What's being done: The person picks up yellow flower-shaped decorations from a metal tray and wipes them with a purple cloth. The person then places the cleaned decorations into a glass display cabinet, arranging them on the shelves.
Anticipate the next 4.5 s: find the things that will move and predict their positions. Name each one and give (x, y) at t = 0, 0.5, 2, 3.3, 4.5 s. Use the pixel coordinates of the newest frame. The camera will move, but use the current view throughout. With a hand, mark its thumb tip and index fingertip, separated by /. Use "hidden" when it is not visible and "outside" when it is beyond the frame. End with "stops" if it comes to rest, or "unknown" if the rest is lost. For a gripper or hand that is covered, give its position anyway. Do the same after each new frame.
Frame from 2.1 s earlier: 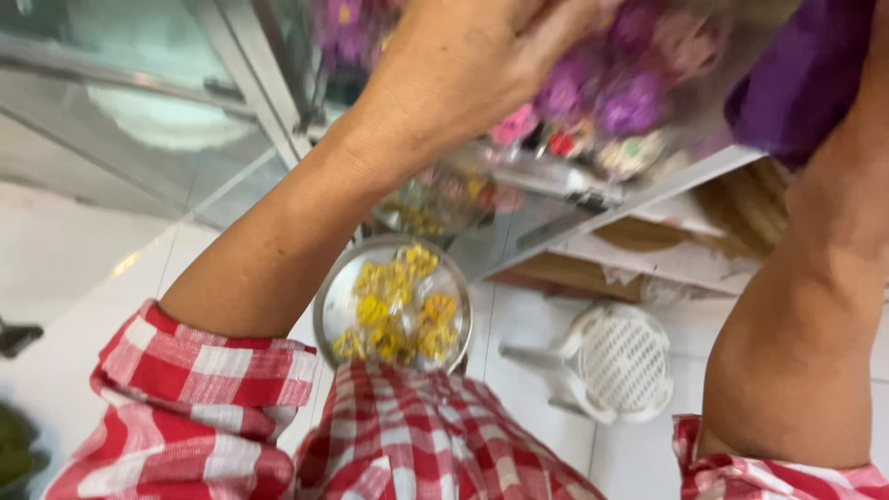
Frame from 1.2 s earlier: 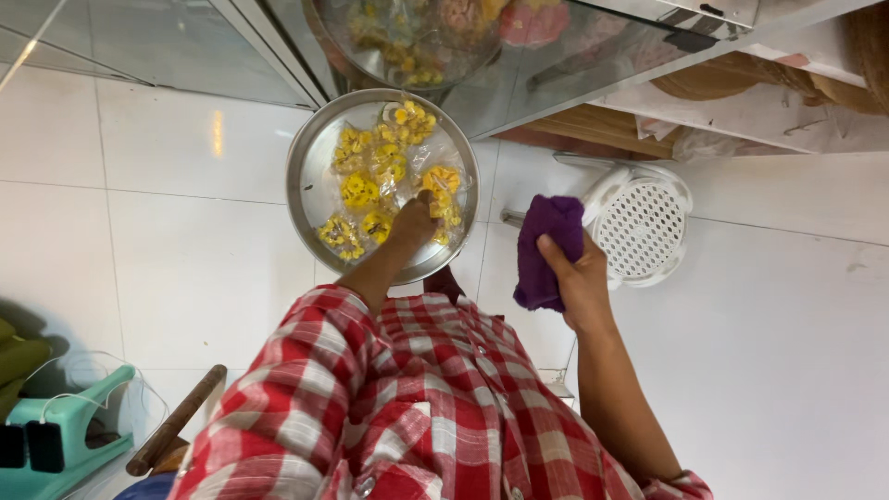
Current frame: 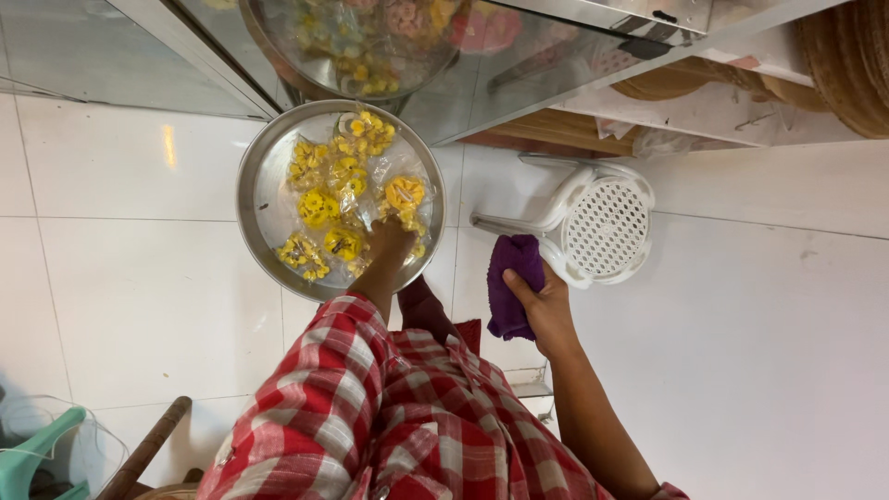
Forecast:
purple cloth: (513, 285) (511, 282) (437, 256) (561, 302) (599, 288)
packet of small pale yellow flowers: hidden (399, 240) (397, 149) (478, 216) (398, 166)
left hand: (414, 230)/(398, 223) (409, 223)/(408, 221) (356, 179)/(367, 87) (479, 250)/(427, 78) (317, 186)/(317, 120)
right hand: (503, 273)/(507, 257) (497, 269)/(503, 254) (487, 280)/(414, 259) (548, 275)/(572, 216) (535, 303)/(599, 237)

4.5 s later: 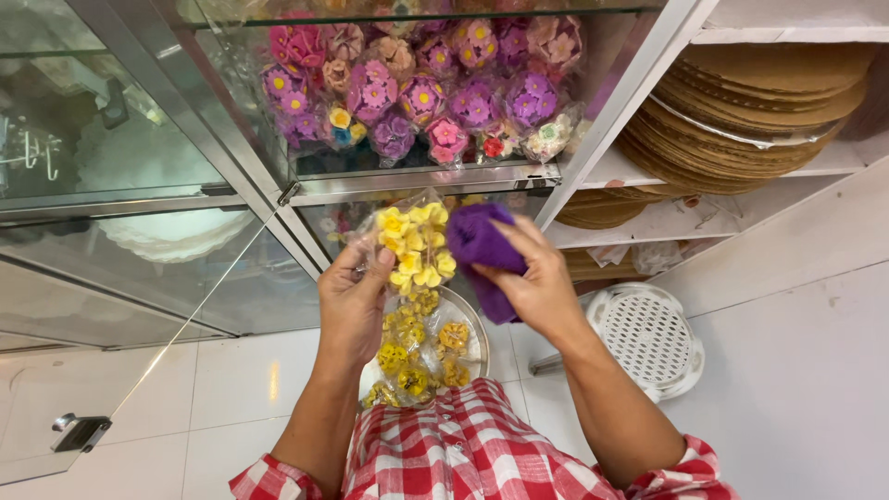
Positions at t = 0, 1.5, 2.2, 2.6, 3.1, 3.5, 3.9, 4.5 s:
purple cloth: (486, 253) outside outside outside outside (572, 155) (512, 271) (499, 342)
packet of small pale yellow flowers: (413, 246) outside outside outside outside hidden hidden hidden
left hand: (383, 255)/(382, 237) outside outside outside outside unknown
right hand: (468, 270)/(471, 230) outside outside outside outside (558, 155)/(564, 117) (502, 267)/(503, 254) (484, 341)/(490, 333)

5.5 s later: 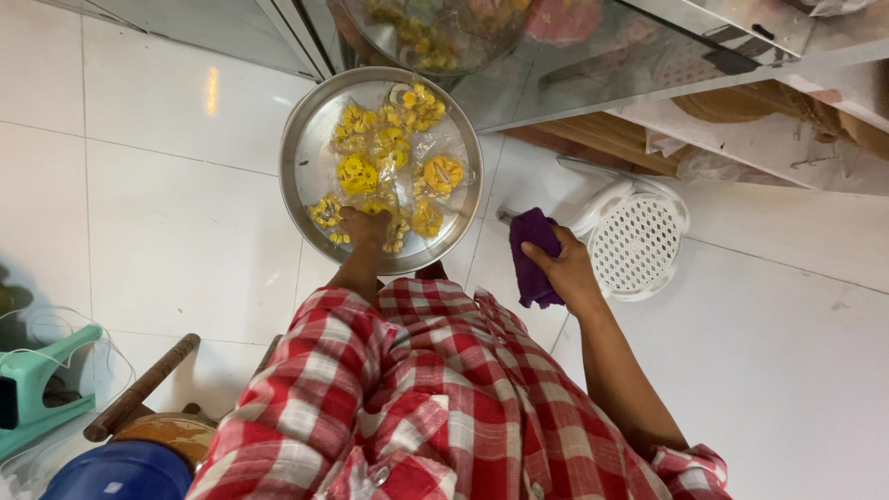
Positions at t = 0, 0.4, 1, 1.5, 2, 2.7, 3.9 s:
purple cloth: (535, 256) (513, 221) (495, 184) (475, 170) outside hidden hidden
wrapped yellow flower ball with dark centers: (374, 212) (440, 218) (474, 246) (514, 253) hidden hidden hidden
left hand: (392, 217)/(357, 213) (422, 216)/(413, 180) (488, 166)/(469, 97) (469, 180)/(472, 100) (571, 172)/(604, 66) unknown
right hand: (513, 248)/(527, 235) (500, 214)/(510, 188) (497, 213)/(508, 158) (485, 210)/(464, 145) unknown

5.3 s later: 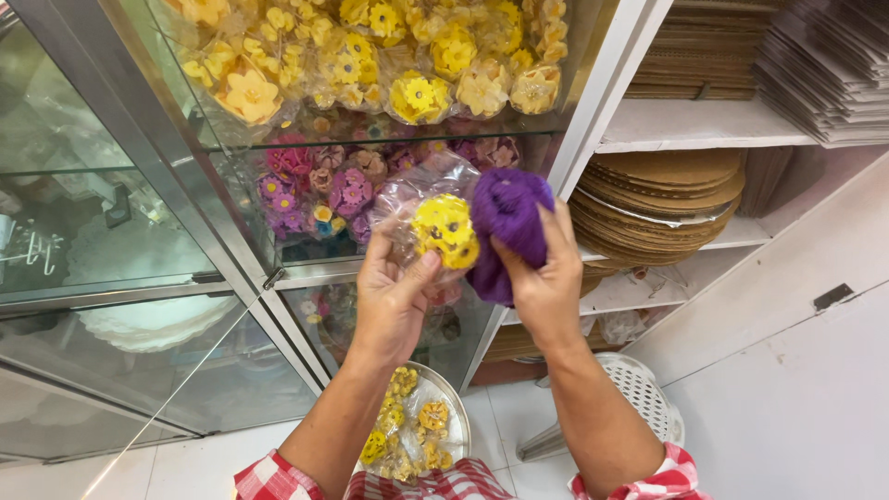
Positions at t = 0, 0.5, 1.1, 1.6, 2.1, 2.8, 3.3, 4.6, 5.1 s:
purple cloth: (508, 226) (509, 248) (533, 269) (557, 248) (499, 263) (475, 272) (475, 282) (484, 291) (478, 292)
wrapped yellow flower ball with dark centers: (443, 231) (449, 232) (481, 254) (491, 250) (448, 238) (436, 255) (433, 277) (442, 302) (447, 316)
left hand: (437, 253)/(416, 215) (447, 255)/(425, 216) (451, 260)/(401, 194) (452, 261)/(457, 218) (456, 264)/(436, 213) (434, 272)/(423, 237) (429, 289)/(420, 256) (433, 307)/(427, 275) (454, 326)/(442, 287)
right hand: (493, 235)/(502, 197) (491, 256)/(504, 219) (525, 242)/(528, 226) (533, 251)/(558, 226) (483, 275)/(499, 231) (470, 295)/(465, 251) (467, 302)/(463, 260) (475, 306)/(473, 266) (472, 309)/(467, 268)

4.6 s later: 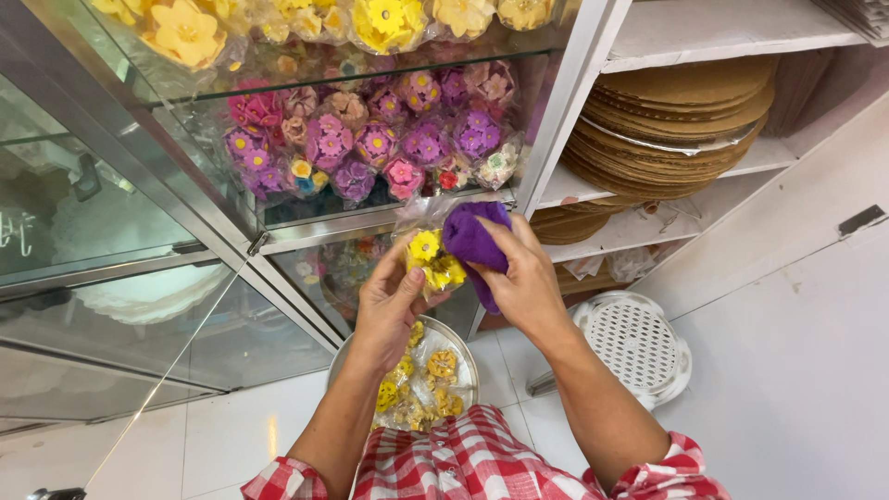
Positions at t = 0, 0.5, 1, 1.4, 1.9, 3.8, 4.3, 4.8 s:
purple cloth: (476, 243) (469, 246) (499, 191) (520, 95) (577, 94) (609, 161) (588, 215) (474, 328)
wrapped yellow flower ball with dark centers: (433, 257) (440, 271) (431, 174) outside outside hidden hidden hidden
left hand: (423, 263)/(415, 229) (447, 282)/(433, 240) (455, 220)/(415, 145) (444, 43)/outside outside outside unknown
right hand: (468, 259)/(463, 217) (464, 264)/(454, 220) (480, 193)/(486, 151) (499, 97)/(508, 52) (557, 98)/(566, 56) (595, 167)/(606, 127) (577, 226)/(585, 196) (460, 328)/(461, 312)

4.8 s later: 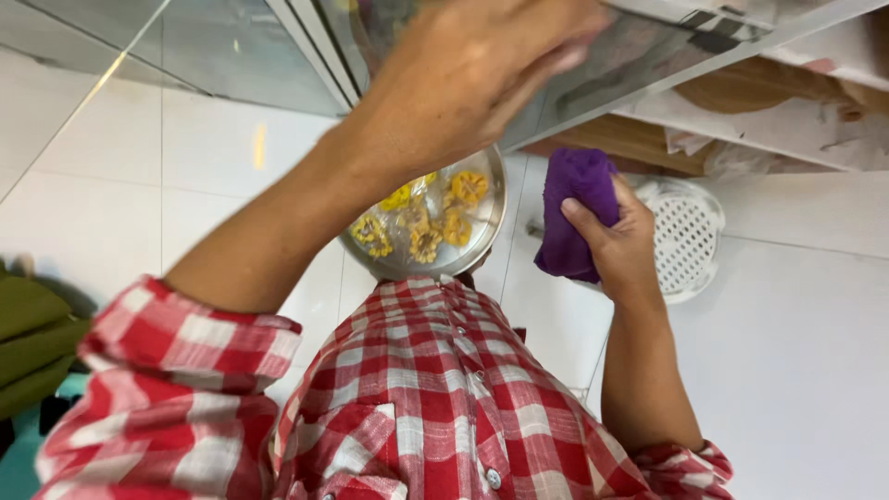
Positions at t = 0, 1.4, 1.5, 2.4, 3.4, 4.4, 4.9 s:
purple cloth: (576, 212) (506, 241) (510, 239) (495, 158) (447, 143) (500, 156) (432, 200)
wrapped bright yellow daisy ball: (394, 197) (405, 193) (406, 192) (439, 168) (405, 142) (449, 172) (402, 149)
left hand: (580, 45)/(604, 26) (414, 190)/(383, 193) (414, 192)/(395, 197) (450, 185)/(434, 169) (440, 182)/(426, 138) (436, 205)/(425, 155) (420, 195)/(403, 150)
right hand: (557, 203)/(569, 179) (488, 237)/(497, 222) (491, 236)/(500, 221) (488, 173)/(487, 132) (446, 171)/(423, 126) (488, 155)/(496, 110) (432, 221)/(405, 187)

